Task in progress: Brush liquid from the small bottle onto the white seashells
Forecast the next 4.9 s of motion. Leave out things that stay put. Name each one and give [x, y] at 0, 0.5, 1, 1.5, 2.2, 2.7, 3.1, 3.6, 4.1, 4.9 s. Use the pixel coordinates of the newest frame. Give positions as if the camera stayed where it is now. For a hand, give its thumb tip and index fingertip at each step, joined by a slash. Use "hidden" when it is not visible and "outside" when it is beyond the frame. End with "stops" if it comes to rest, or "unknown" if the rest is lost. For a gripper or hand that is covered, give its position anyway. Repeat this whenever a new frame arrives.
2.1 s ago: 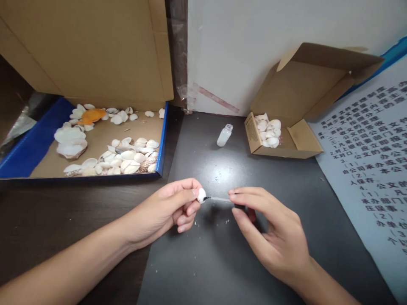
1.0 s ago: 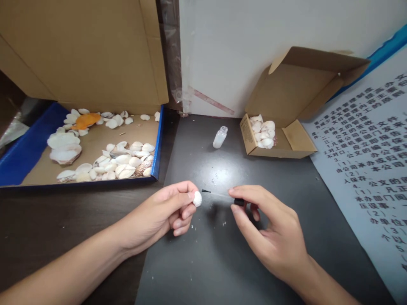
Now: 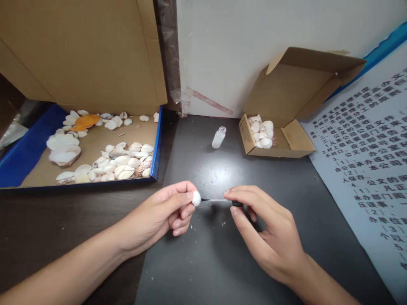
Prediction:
black bottle cap with brush: [231, 202] [231, 204] [238, 195] [237, 195] [228, 202] [229, 201] [233, 199] [232, 203] [234, 205] [229, 211]
right hand: [235, 212]/[223, 204] [234, 214]/[222, 204] [238, 207]/[227, 198] [237, 204]/[230, 194] [237, 208]/[229, 200] [235, 208]/[229, 199] [234, 209]/[228, 197] [233, 210]/[226, 197] [236, 212]/[229, 202] [235, 218]/[226, 210]

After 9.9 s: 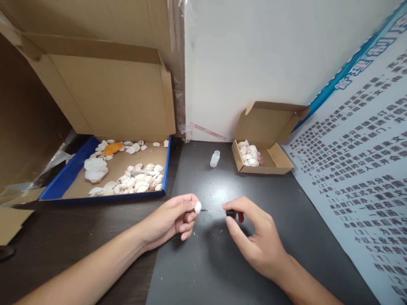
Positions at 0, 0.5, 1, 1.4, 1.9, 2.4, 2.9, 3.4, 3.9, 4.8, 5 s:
black bottle cap with brush: [226, 213] [227, 213] [225, 215] [221, 220] [217, 224] [220, 228] [224, 221] [227, 213] [226, 222] [226, 215] [223, 218]
right hand: [230, 219]/[223, 214] [229, 221]/[221, 215] [227, 224]/[220, 219] [227, 225]/[220, 220] [223, 229]/[218, 225] [224, 231]/[219, 226] [227, 224]/[221, 219] [230, 219]/[224, 213] [227, 224]/[222, 219] [229, 218]/[223, 214] [227, 223]/[220, 216]

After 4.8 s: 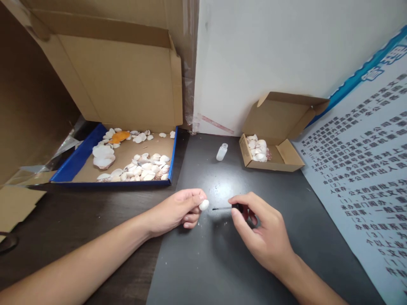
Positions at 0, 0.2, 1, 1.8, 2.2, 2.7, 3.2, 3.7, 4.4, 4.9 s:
left hand: [210, 195]/[198, 207] [210, 193]/[200, 206] [210, 196]/[200, 207] [210, 196]/[199, 207] [209, 196]/[199, 207] [211, 199]/[204, 209] [211, 207]/[203, 207] stops
right hand: [236, 210]/[230, 206] [234, 215]/[227, 208] [236, 211]/[229, 208] [237, 211]/[230, 210] [236, 212]/[230, 209] [235, 215]/[230, 211] [237, 213]/[232, 210] [238, 214]/[236, 207] [239, 216]/[242, 211] [238, 219]/[240, 214]

